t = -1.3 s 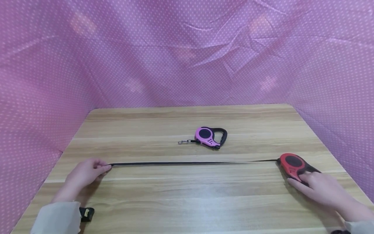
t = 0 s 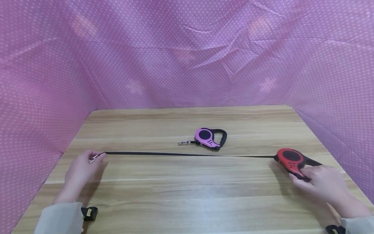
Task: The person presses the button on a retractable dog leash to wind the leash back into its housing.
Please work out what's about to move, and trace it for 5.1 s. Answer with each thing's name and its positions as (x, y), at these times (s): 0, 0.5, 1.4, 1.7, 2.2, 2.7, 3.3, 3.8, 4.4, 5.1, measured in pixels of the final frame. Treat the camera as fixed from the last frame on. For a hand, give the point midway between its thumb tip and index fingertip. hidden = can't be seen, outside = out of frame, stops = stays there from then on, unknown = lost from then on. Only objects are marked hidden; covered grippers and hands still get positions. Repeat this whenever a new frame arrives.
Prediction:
red retractable dog leash: (293, 161) (290, 161) (285, 160) (285, 160) (284, 157) (279, 154) (276, 153) (273, 153) (269, 151) (265, 150)
left hand: (100, 154) (101, 154) (105, 154) (106, 155) (107, 155) (109, 154) (113, 153) (115, 152) (118, 151) (123, 150)
right hand: (299, 179) (295, 178) (291, 178) (291, 177) (290, 175) (285, 170) (282, 169) (278, 169) (276, 167) (270, 166)

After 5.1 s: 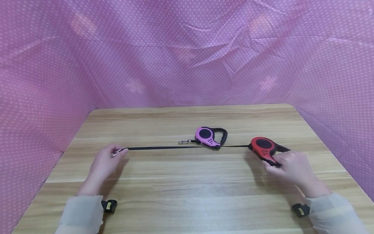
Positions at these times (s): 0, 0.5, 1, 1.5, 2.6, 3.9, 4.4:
red retractable dog leash: (265, 149) (265, 149) (266, 147) (262, 146) (256, 145) (249, 142) (246, 143)
left hand: (124, 149) (123, 149) (123, 146) (125, 145) (130, 145) (134, 143) (138, 142)
right hand: (271, 165) (269, 166) (271, 165) (267, 164) (261, 163) (253, 160) (250, 161)

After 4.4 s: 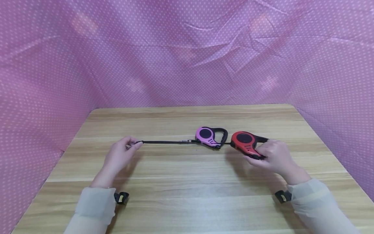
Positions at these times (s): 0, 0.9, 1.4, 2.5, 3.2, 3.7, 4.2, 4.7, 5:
red retractable dog leash: (247, 142) (243, 141) (240, 139) (234, 139) (233, 137) (232, 139) (229, 140) (228, 141) (226, 142)
left hand: (138, 142) (144, 141) (148, 139) (155, 139) (158, 138) (159, 138) (162, 140) (164, 142) (166, 143)
right hand: (252, 160) (248, 158) (245, 156) (239, 156) (238, 153) (237, 154) (235, 156) (233, 156) (232, 157)

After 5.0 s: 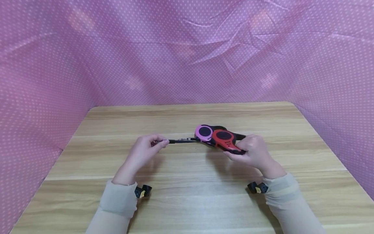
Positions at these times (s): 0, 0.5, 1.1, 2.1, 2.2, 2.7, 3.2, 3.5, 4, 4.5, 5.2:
red retractable dog leash: (226, 140) (224, 141) (222, 142) (219, 145) (219, 145) (217, 147) (216, 148) (214, 149) (213, 150) (213, 150) (210, 154)
left hand: (165, 142) (170, 145) (173, 148) (175, 148) (175, 148) (176, 150) (177, 151) (178, 152) (179, 153) (180, 154) (178, 159)
right hand: (232, 156) (229, 157) (227, 158) (224, 161) (225, 161) (223, 163) (222, 164) (221, 164) (219, 165) (219, 166) (216, 167)

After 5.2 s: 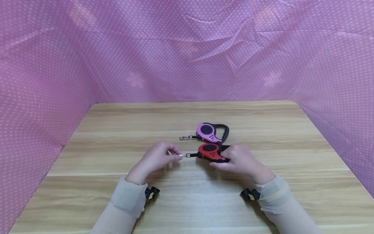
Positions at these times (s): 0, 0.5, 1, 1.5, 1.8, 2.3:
right hand: (217, 165) (217, 165) (216, 167) (214, 169) stops

